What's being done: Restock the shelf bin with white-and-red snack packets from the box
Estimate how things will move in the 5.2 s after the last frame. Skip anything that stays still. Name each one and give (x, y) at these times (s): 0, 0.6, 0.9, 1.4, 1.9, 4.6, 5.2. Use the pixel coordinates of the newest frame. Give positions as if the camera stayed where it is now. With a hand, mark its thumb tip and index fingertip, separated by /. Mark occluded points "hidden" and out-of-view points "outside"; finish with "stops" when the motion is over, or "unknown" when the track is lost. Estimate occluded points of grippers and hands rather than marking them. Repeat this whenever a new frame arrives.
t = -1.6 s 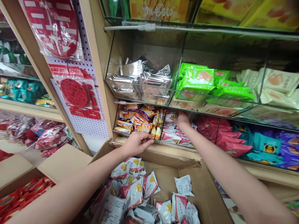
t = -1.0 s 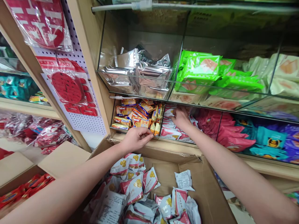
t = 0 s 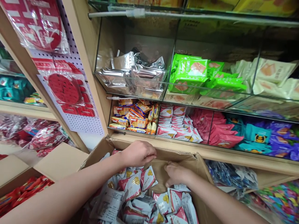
white-and-red snack packet: (181, 187) (163, 171) (163, 159) (165, 154) (166, 148) hidden hidden
left hand: (155, 157)/(155, 158) (161, 164)/(164, 149) (163, 161)/(162, 142) (160, 145)/(170, 161) (164, 148)/(160, 143) (146, 147)/(149, 147) (154, 150)/(157, 151)
right hand: (169, 188)/(168, 175) (167, 158)/(165, 158) (167, 151)/(167, 147) (178, 151)/(175, 145) (173, 148)/(174, 150) unknown

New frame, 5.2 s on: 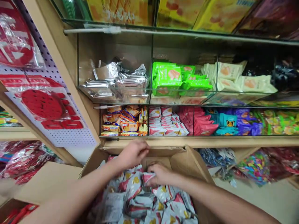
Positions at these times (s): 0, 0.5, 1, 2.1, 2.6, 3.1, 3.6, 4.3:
white-and-red snack packet: (149, 179) (152, 152) (164, 135) hidden hidden hidden hidden hidden
white-and-red snack packet: (134, 185) (134, 185) (134, 185) hidden hidden (152, 161) (157, 150) (166, 118)
left hand: (149, 153)/(152, 152) (147, 143)/(153, 150) (150, 147)/(153, 146) unknown
right hand: (148, 189)/(151, 180) (155, 151)/(152, 146) (165, 138)/(168, 129) (169, 117)/(171, 111) (160, 166)/(157, 167) (154, 161)/(152, 152) (164, 144)/(162, 146) (166, 121)/(166, 117)

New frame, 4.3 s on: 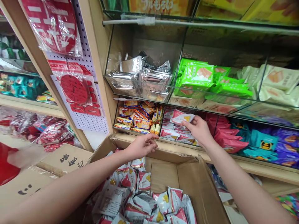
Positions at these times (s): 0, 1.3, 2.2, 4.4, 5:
white-and-red snack packet: (175, 199) (173, 198) (168, 160) hidden hidden
white-and-red snack packet: (188, 208) (188, 208) (188, 208) (188, 208) (183, 201)
left hand: (157, 146)/(159, 139) (157, 147)/(158, 148) (166, 163)/(166, 157) (155, 145)/(156, 145) (157, 145)/(157, 145)
right hand: (180, 122)/(181, 119) (178, 222)/(169, 193) (174, 151)/(169, 154) unknown

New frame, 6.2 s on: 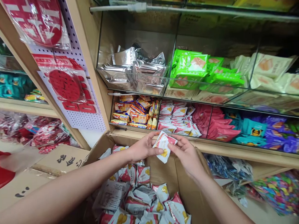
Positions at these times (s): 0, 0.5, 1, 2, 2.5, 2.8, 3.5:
white-and-red snack packet: (164, 146) (182, 131) hidden hidden hidden hidden hidden
white-and-red snack packet: (161, 192) (161, 192) (161, 192) (160, 196) (160, 199) (169, 155) (171, 156)
left hand: (165, 152)/(163, 133) (166, 148)/(164, 135) (155, 140)/(157, 137) (157, 143)/(158, 143) (157, 145)/(159, 145) (169, 157)/(169, 150) (169, 159)/(169, 155)
right hand: (170, 143)/(172, 135) (183, 136)/(183, 129) (191, 106)/(185, 105) unknown

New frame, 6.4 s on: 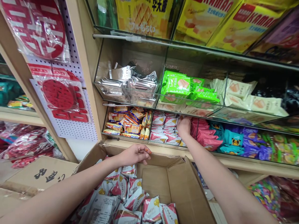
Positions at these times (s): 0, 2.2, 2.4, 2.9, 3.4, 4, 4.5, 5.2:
white-and-red snack packet: (169, 213) hidden (163, 176) (154, 155) (156, 158) (181, 127) hidden hidden
left hand: (151, 155)/(150, 155) (146, 188)/(152, 183) (156, 172)/(159, 162) (155, 161)/(155, 153) (160, 165)/(155, 144) (151, 162)/(154, 147) (149, 164)/(154, 151) (147, 171)/(154, 163)

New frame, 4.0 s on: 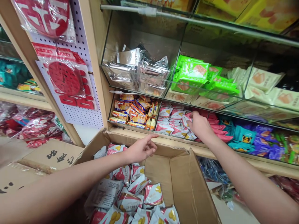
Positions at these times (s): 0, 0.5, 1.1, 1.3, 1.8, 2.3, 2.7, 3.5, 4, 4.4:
white-and-red snack packet: (153, 195) (153, 195) (153, 195) (153, 195) (153, 195) (151, 195) (164, 160) (171, 144) hidden hidden
white-and-red snack packet: (138, 185) (138, 185) (138, 185) (138, 185) (139, 186) (142, 191) (155, 190) stops
left hand: (155, 151)/(158, 137) (153, 153)/(159, 141) (151, 159)/(157, 152) (145, 169)/(151, 166) (143, 180)/(142, 178) (134, 195)/(146, 184) (164, 158)/(168, 154) (161, 142)/(161, 143) (159, 153)/(157, 150) (154, 167)/(156, 167)
right hand: (189, 120)/(191, 115) (194, 116)/(192, 115) (190, 118)/(189, 118) (190, 121)/(188, 120) (181, 129)/(179, 128) (152, 205)/(151, 191) (164, 155)/(161, 155) (175, 145)/(175, 137) (179, 114)/(179, 112) (180, 114)/(181, 114)

